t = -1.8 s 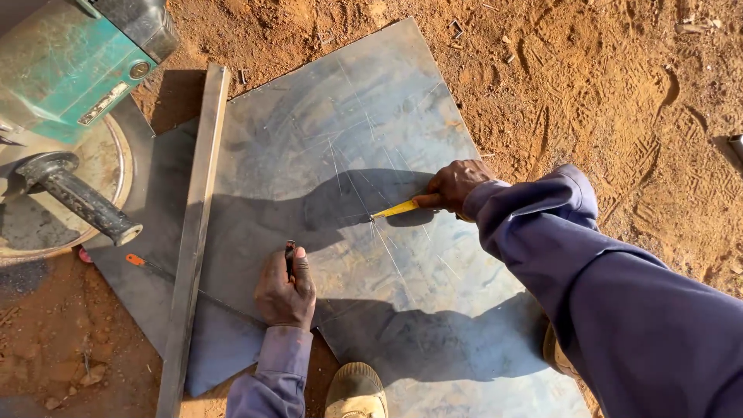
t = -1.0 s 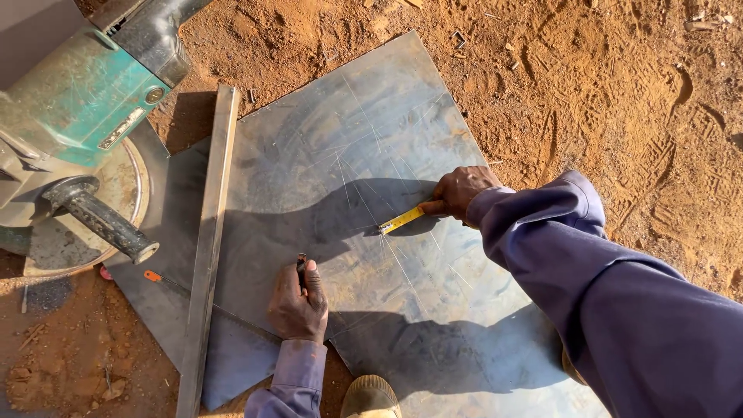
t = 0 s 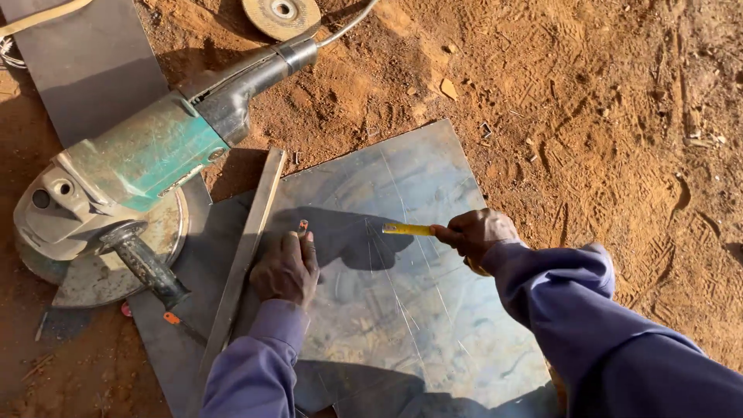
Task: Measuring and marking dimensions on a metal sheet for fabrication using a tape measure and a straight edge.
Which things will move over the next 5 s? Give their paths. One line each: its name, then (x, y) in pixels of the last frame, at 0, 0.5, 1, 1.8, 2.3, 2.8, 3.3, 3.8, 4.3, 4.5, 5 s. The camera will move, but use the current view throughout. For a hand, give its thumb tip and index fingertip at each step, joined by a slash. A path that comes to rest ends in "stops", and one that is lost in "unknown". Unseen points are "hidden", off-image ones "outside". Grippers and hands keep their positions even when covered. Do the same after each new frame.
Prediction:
yellow tape measure: (425, 231) (405, 210) (403, 207) (401, 207) (400, 199) (566, 283) (418, 250) (405, 251) stops
thin scriber with orange tip: (303, 230) (305, 229) (304, 228) (302, 225) (303, 225) (317, 204) (311, 215) (313, 219) (331, 176) (383, 132) (389, 152)
left hand: (309, 233)/(296, 250) (309, 229)/(302, 250) (310, 228)/(301, 248) (309, 227)/(300, 246) (308, 224)/(300, 243) (320, 208)/(309, 227) (322, 218)/(310, 237) (318, 193)/(302, 210) (274, 16)/(269, 26) (361, 112)/(358, 115) (381, 154)/(374, 155)
right hand: (430, 227)/(452, 247) (410, 203)/(436, 207) (409, 200)/(431, 205) (406, 200)/(428, 207) (409, 194)/(428, 215) (545, 207)/(550, 246) (418, 199)/(418, 232) (412, 195)/(404, 223) stops

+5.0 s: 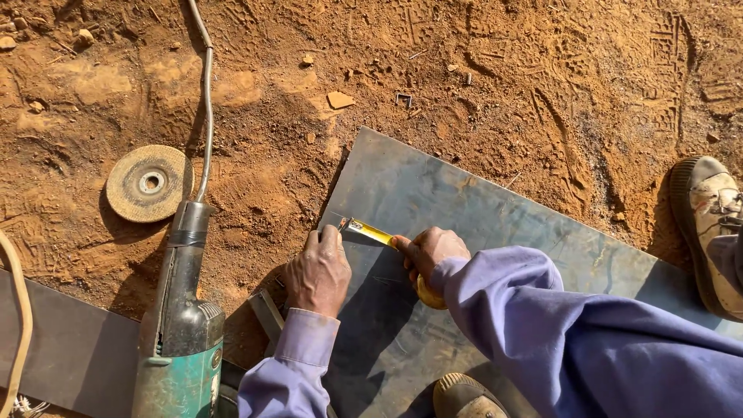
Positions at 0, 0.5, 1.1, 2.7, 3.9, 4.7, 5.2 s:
yellow tape measure: (427, 293) (427, 293) (440, 288) (433, 311) (409, 272) (400, 277) (397, 283)
thin scriber with orange tip: (342, 225) (350, 221) (316, 278) (347, 365) (347, 303) (346, 300) (326, 247)
square metal tube straight edge: (267, 316) (267, 316) hidden (334, 323) (348, 221) (346, 224) (341, 221)
left hand: (337, 236)/(334, 239) (347, 238)/(343, 235) (316, 285)/(317, 291) (371, 354)/(352, 361) (358, 314)/(338, 319) (353, 313)/(335, 306) (321, 255)/(326, 268)
right hand: (390, 239)/(406, 270) (388, 239)/(405, 268) (410, 226)/(420, 260) (365, 279)/(382, 282) (356, 247)/(362, 178) (349, 269)/(361, 175) (348, 269)/(359, 174)

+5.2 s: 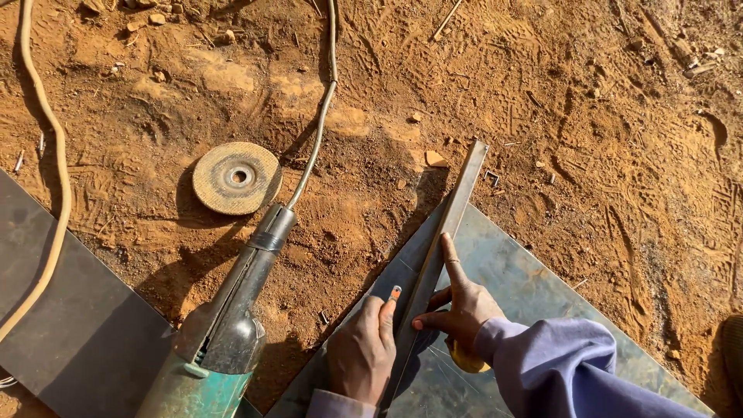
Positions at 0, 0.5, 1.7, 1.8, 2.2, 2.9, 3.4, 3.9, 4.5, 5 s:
yellow tape measure: (467, 359) (466, 360) (465, 357) (464, 356) (467, 355) (466, 355) (493, 382) outside outside outside
thin scriber with orange tip: (394, 297) (440, 224) hidden hidden hidden hidden (409, 331) outside outside outside
square metal tube straight edge: (430, 275) (456, 207) (428, 281) (428, 280) (443, 251) (430, 283) (428, 265) outside (585, 408) (578, 396)
left hand: (389, 304)/(386, 319) (429, 229)/(427, 239) (371, 352)/(369, 355) (368, 351)/(367, 347) (439, 207)/(441, 206) (374, 335)/(368, 340) (415, 353)/(394, 319) outside outside outside
right hand: (414, 327)/(448, 235) (431, 319)/(451, 234) (415, 327)/(446, 238) (413, 327)/(446, 238) (426, 308)/(442, 238) (424, 325)/(450, 234) (450, 327)/(472, 253) outside/(679, 394) (613, 403)/(662, 366) (603, 410)/(654, 354)

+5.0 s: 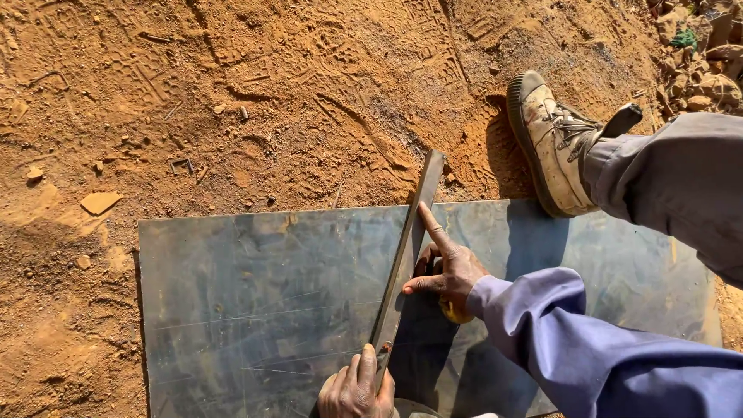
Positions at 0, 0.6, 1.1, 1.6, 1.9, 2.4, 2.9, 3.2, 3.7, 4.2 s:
yellow tape measure: (454, 310) (456, 310) (445, 312) (442, 299) (449, 341) (444, 363) (445, 360) (442, 362) (448, 345) (450, 344)
thin scriber with orange tip: (384, 354) (384, 352) (375, 367) (385, 373) stops
square metal tube straight edge: (397, 284) (398, 283) (398, 294) (390, 279) (399, 304) (399, 299) (398, 292) (399, 288) (400, 292) (402, 298)
left hand: (382, 371)/(367, 346) (380, 370)/(368, 348) (385, 377)/(361, 370) unknown
right hand: (405, 292)/(424, 206) (404, 291)/(423, 204) (395, 286)/(422, 202) (397, 286)/(420, 202) (398, 316)/(413, 231) (393, 343)/(414, 247) (394, 339)/(414, 246) (392, 339)/(413, 246) (394, 326)/(418, 230) (397, 331)/(418, 224)

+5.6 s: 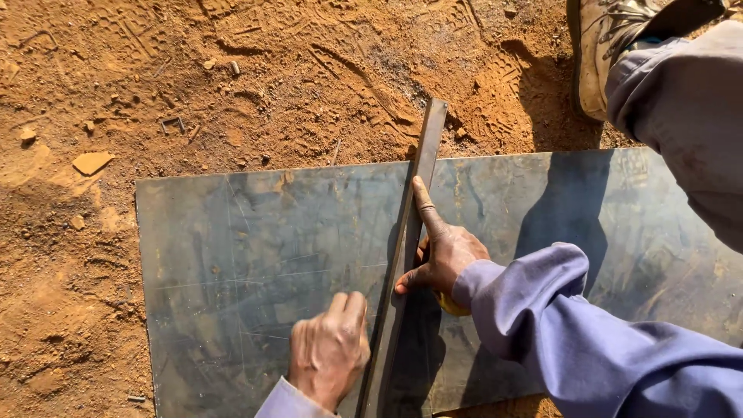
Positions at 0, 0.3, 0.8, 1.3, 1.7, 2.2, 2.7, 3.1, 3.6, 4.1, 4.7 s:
yellow tape measure: (450, 304) (453, 305) (450, 301) (451, 303) (450, 303) (453, 318) outside (505, 409) (484, 298) (478, 299) (465, 300)
thin scriber with orange tip: hidden hidden hidden hidden hidden (377, 319) (408, 343) (439, 368) (306, 279) stops
square metal tube straight edge: (401, 265) (403, 265) (400, 265) (401, 268) (401, 270) (393, 268) (309, 359) outside stops
left hand: (354, 313)/(360, 317) (406, 186)/(401, 190) (381, 286)/(381, 286) (399, 193)/(394, 200) (383, 268)/(384, 271) (406, 347)/(372, 338) unknown
right hand: (398, 296)/(418, 181) (397, 292)/(416, 182) (395, 293)/(412, 182) (395, 296)/(415, 183) (396, 294)/(414, 181) (399, 301)/(416, 196) (395, 391)/(382, 368) (421, 333)/(394, 324) (435, 275)/(441, 287) (420, 265)/(439, 276) (402, 268)/(432, 280)

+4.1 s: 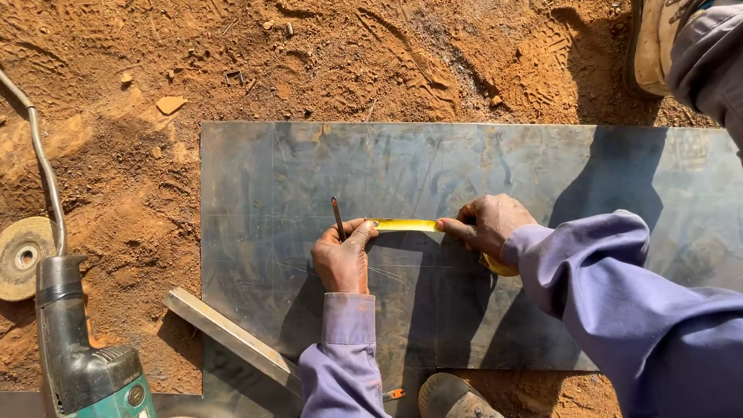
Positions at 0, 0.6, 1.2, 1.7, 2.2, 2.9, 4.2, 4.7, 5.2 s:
yellow tape measure: (495, 260) (481, 258) (410, 243) (377, 238) (370, 216) (364, 223) (359, 203) (289, 211) (280, 213)
thin scriber with orange tip: (338, 218) (336, 218) (341, 268) (265, 325) (273, 344) (260, 355) (278, 301) (278, 309) (272, 309)
left hand: (372, 223)/(364, 219) (374, 225)/(366, 221) (376, 265)/(375, 266) (291, 315)/(306, 329) (300, 339)/(313, 348) (288, 346)/(303, 354) (289, 314)/(307, 321) (281, 328)/(304, 334) (275, 325)/(296, 336)
right hand: (441, 222)/(459, 236) (423, 221)/(452, 238) (419, 236)/(454, 237) (376, 221)/(400, 181) (364, 203)/(383, 176) (357, 206)/(372, 187) (303, 199)/(330, 197) (283, 209)/(311, 177) (271, 208)/(295, 180)

